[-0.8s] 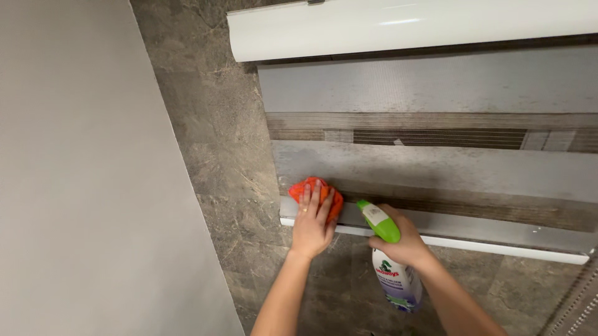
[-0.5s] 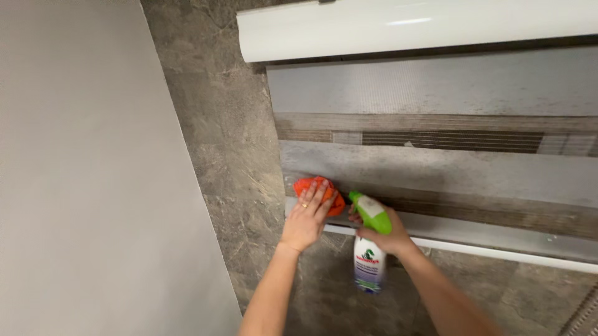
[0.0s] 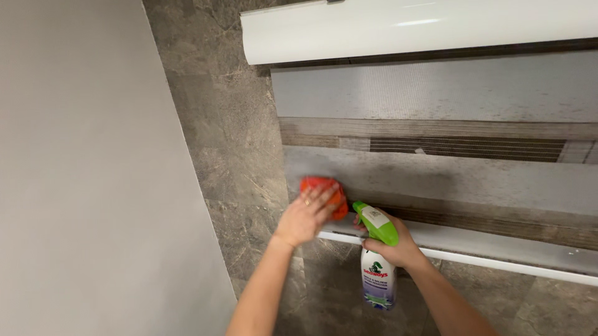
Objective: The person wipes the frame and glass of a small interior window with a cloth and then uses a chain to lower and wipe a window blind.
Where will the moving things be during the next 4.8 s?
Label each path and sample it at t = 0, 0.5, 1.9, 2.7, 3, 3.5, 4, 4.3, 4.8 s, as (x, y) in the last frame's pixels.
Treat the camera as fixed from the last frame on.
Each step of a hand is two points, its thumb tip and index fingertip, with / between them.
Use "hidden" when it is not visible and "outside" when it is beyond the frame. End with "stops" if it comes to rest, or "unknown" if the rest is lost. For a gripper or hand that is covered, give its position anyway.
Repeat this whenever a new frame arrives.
orange cleaning cloth: (324, 197) (298, 141) (287, 136) (299, 177) (332, 206) (332, 207) (315, 202) (338, 205) (333, 206)
left hand: (328, 215)/(341, 197) (322, 166)/(318, 143) (300, 156)/(302, 132) (293, 194)/(309, 173) (329, 223)/(346, 209) (322, 220)/(343, 207) (305, 211)/(325, 198) (334, 219)/(351, 206) (330, 225)/(345, 210)

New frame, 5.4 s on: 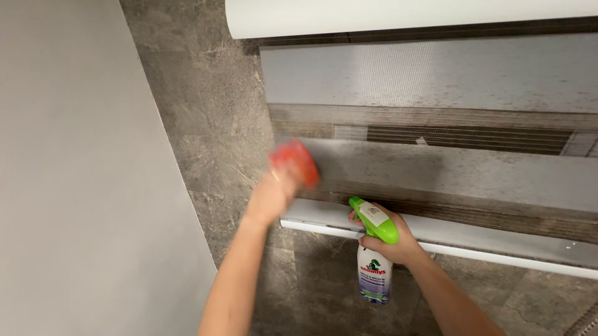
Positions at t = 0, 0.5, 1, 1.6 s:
orange cleaning cloth: (294, 163) (288, 203) (276, 201) (550, 249)
white spray bottle with green trigger head: (374, 254) (376, 253) (538, 291) (595, 310)
left hand: (293, 184)/(304, 174) (288, 220)/(297, 200) (287, 218)/(287, 200) (561, 278)/(570, 254)
right hand: (363, 242)/(353, 210) (367, 241)/(359, 210) (529, 275)/(535, 239) outside/(597, 246)

